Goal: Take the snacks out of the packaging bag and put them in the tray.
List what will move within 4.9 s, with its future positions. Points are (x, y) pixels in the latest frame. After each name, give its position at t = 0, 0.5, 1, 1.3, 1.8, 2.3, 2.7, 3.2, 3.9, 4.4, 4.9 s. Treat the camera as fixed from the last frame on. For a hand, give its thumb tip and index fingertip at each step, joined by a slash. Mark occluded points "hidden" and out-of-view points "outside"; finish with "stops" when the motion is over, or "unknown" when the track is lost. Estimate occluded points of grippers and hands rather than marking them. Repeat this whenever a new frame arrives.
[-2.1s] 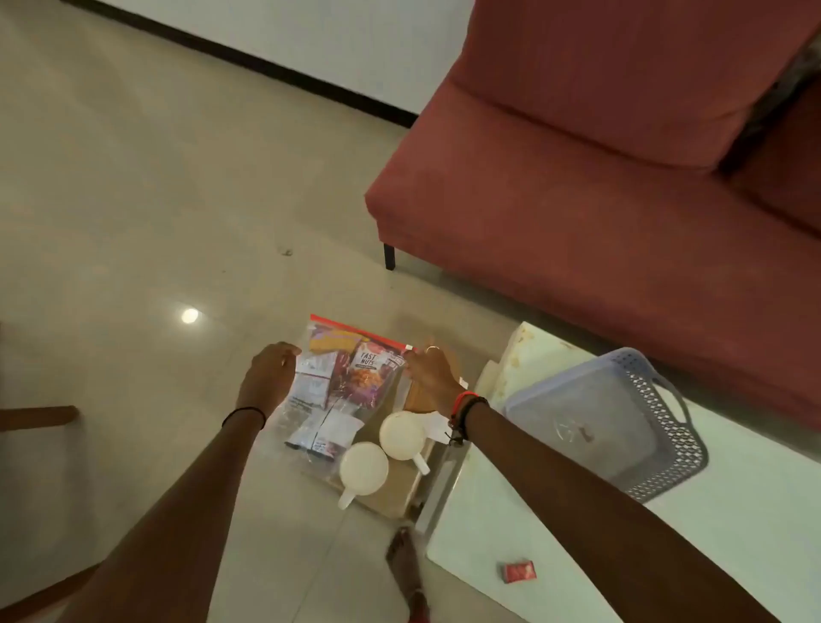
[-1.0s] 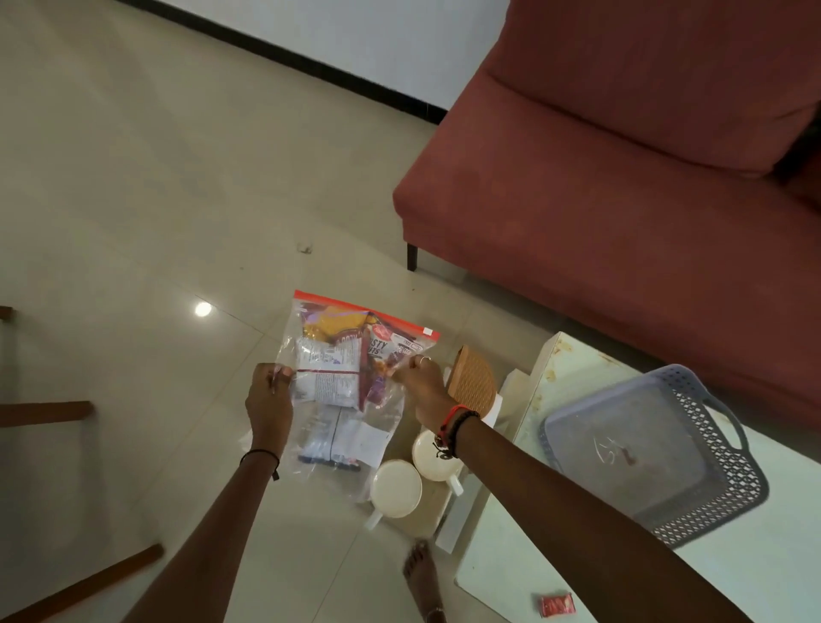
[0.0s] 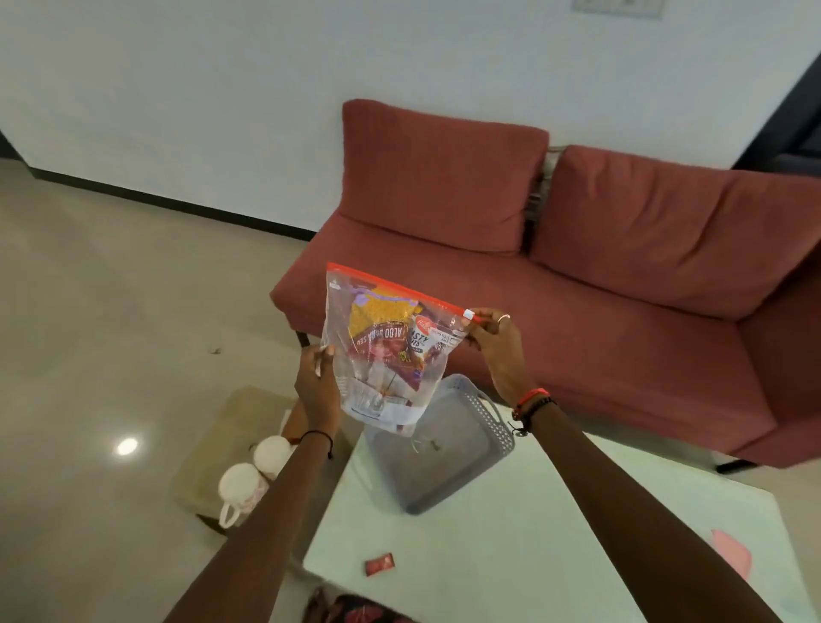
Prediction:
clear zip bag with orange seal: (387, 349) (472, 422) (522, 457) (532, 467) (546, 449) (564, 442) (559, 444) (537, 470) (516, 466) (515, 462) (493, 474)
purple nuts packet: (428, 340) (509, 426) (535, 460) (540, 471) hidden hidden hidden hidden hidden hidden hidden
red and yellow bhujia packet: (381, 334) (458, 434) (500, 454) (505, 469) (522, 460) (542, 460) (537, 461) (529, 497) (521, 478) (516, 466) hidden
left hand: (333, 352)/(333, 354) (413, 387)/(395, 369) (548, 401)/(538, 398) (544, 409)/(534, 405) (513, 425)/(505, 416) (478, 436)/(468, 427) (515, 432)/(514, 414) (536, 437)/(525, 434) (507, 429)/(515, 433) (481, 426)/(486, 434) (469, 426)/(466, 433)
right hand: (469, 328)/(469, 321) (528, 383)/(524, 380) (553, 402)/(552, 404) (557, 402)/(558, 404) (598, 392)/(595, 393) (636, 383)/(629, 383) (605, 388)/(599, 387) (596, 393)/(593, 393) (536, 439)/(526, 442) (567, 451)/(569, 451) (472, 441)/(476, 442)

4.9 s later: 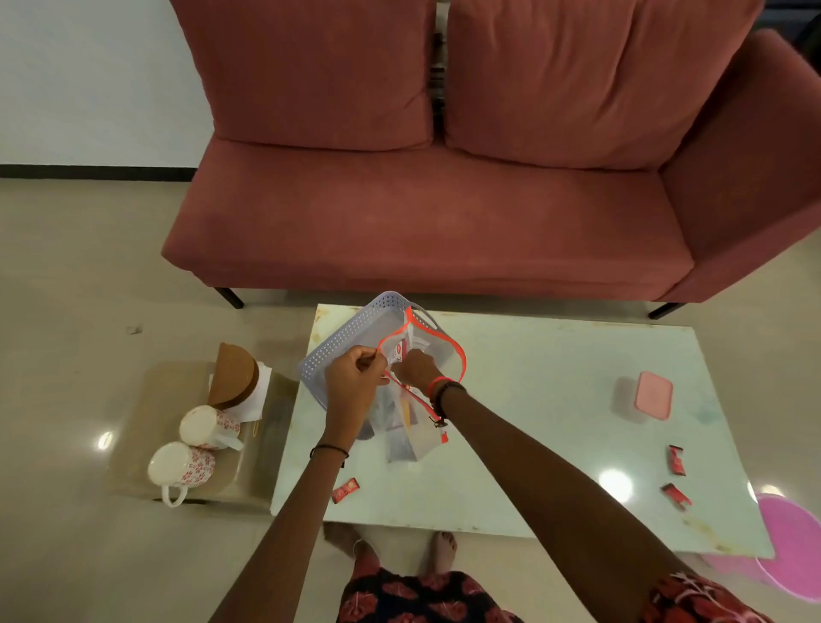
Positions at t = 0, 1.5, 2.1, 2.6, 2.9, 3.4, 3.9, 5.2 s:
clear zip bag with orange seal: (413, 392) (336, 315) (328, 323) (343, 331) (365, 343) (401, 359) (378, 361) (302, 316)
red and yellow bhujia packet: hidden (343, 314) (330, 317) (341, 324) (364, 323) (391, 343) hidden (301, 310)
left hand: (377, 351)/(378, 358) (307, 293)/(311, 294) (300, 306)/(303, 308) (318, 313)/(321, 314) (340, 325)/(339, 324) (375, 336)/(371, 335) (355, 321)/(353, 324) (277, 297)/(282, 302)
right hand: (395, 361)/(402, 361) (448, 333)/(445, 333) (447, 330)/(451, 324) (371, 293)/(367, 291) (364, 347)/(367, 345) (402, 367)/(402, 367) (400, 298)/(396, 296) (409, 302)/(411, 300)

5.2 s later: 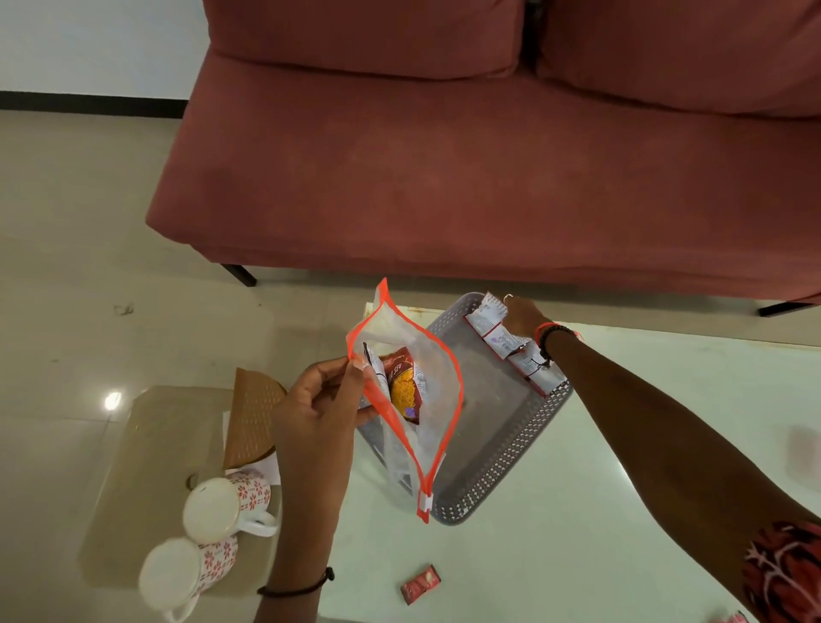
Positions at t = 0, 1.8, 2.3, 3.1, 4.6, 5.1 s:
clear zip bag with orange seal: (407, 398) (630, 551) (540, 483) (471, 445) (526, 491) (666, 587)
purple nuts packet: hidden hidden (614, 455) (543, 377) (531, 375) (531, 375)
red and yellow bhujia packet: (403, 385) hidden (552, 499) (474, 451) (514, 475) hidden
left hand: (360, 364)/(361, 362) (579, 503)/(561, 481) (483, 431)/(488, 429) (424, 414)/(416, 403) (488, 440)/(480, 434) (632, 514)/(617, 499)
right hand: (511, 314)/(509, 310) (516, 447)/(512, 436) (599, 455)/(626, 424) (539, 366)/(551, 358) (521, 427)/(495, 432) unknown

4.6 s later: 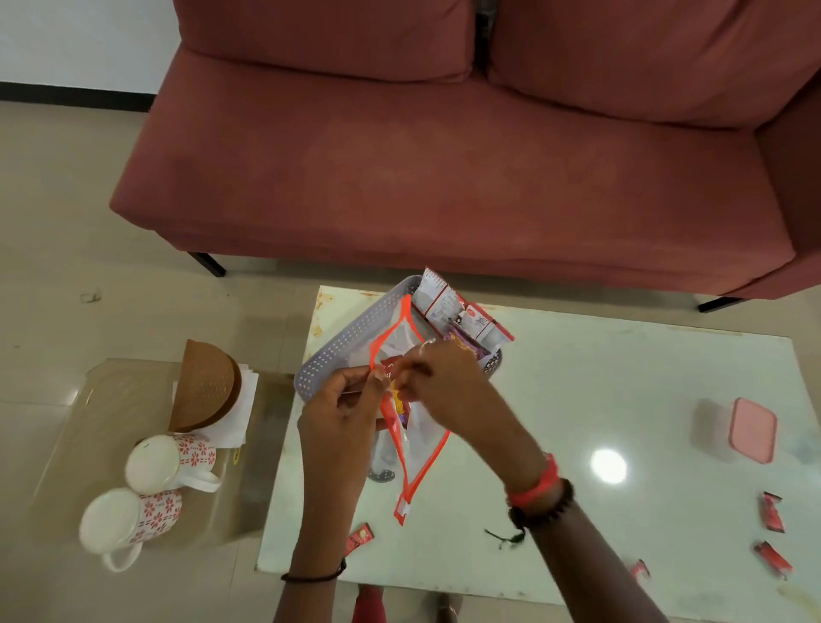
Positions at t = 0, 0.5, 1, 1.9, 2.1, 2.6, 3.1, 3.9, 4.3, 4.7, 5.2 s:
clear zip bag with orange seal: (408, 417) (501, 481) (523, 481) (430, 433) (416, 430) (390, 417) (368, 394) (288, 379) (285, 377) (293, 389) (347, 367)
red and yellow bhujia packet: (399, 405) hidden hidden (427, 394) (408, 380) (370, 375) (439, 271) (416, 312) (417, 312) (416, 314) (431, 319)
left hand: (376, 374)/(375, 373) (478, 424)/(472, 416) (481, 418)/(473, 410) (371, 370)/(370, 373) (357, 366)/(350, 367) (347, 368)/(343, 370) (301, 362)/(303, 367) (227, 349)/(234, 355) (229, 353)/(237, 359) (241, 361)/(246, 365) (301, 366)/(313, 380)

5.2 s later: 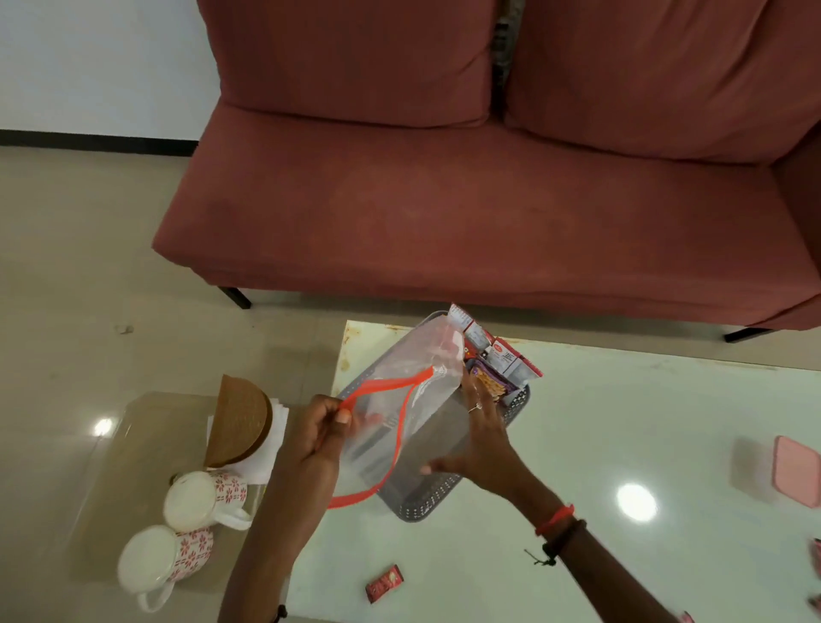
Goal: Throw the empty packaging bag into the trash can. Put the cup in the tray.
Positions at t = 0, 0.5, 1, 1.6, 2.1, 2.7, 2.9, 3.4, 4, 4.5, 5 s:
clear zip bag with orange seal: (391, 411) (459, 438) (583, 503) outside outside outside outside outside outside outside hidden
left hand: (347, 410)/(359, 424) (403, 439)/(411, 437) outside/(621, 485) outside outside outside outside outside outside outside outside
right hand: (415, 471)/(460, 368) (519, 468)/(520, 446) (678, 568)/(677, 512) outside outside outside outside outside outside outside outside

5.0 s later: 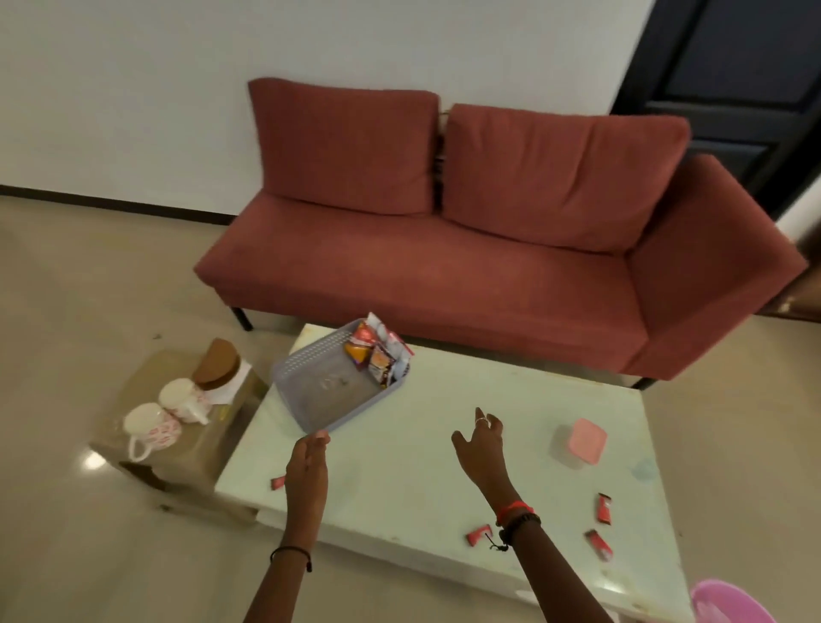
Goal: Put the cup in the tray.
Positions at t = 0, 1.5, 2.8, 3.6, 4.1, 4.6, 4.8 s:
white mug with red flowers: (151, 426) (148, 414) (182, 390) (321, 346) (341, 350) (340, 347) (327, 339)
white mug with red flowers: (185, 399) (185, 399) (259, 366) (351, 371) stops
left hand: (322, 440)/(330, 435) (167, 417)/(128, 405) (195, 399)/(170, 376) (326, 360)/(319, 334) (343, 364)/(341, 337) (342, 364)/(340, 333) (324, 340)/(319, 321)
right hand: (457, 435)/(480, 415) (192, 397)/(195, 371) (240, 377)/(273, 351) (331, 368)/(365, 364) (339, 374)/(373, 365) (337, 370)/(373, 364) (335, 369)/(373, 358)

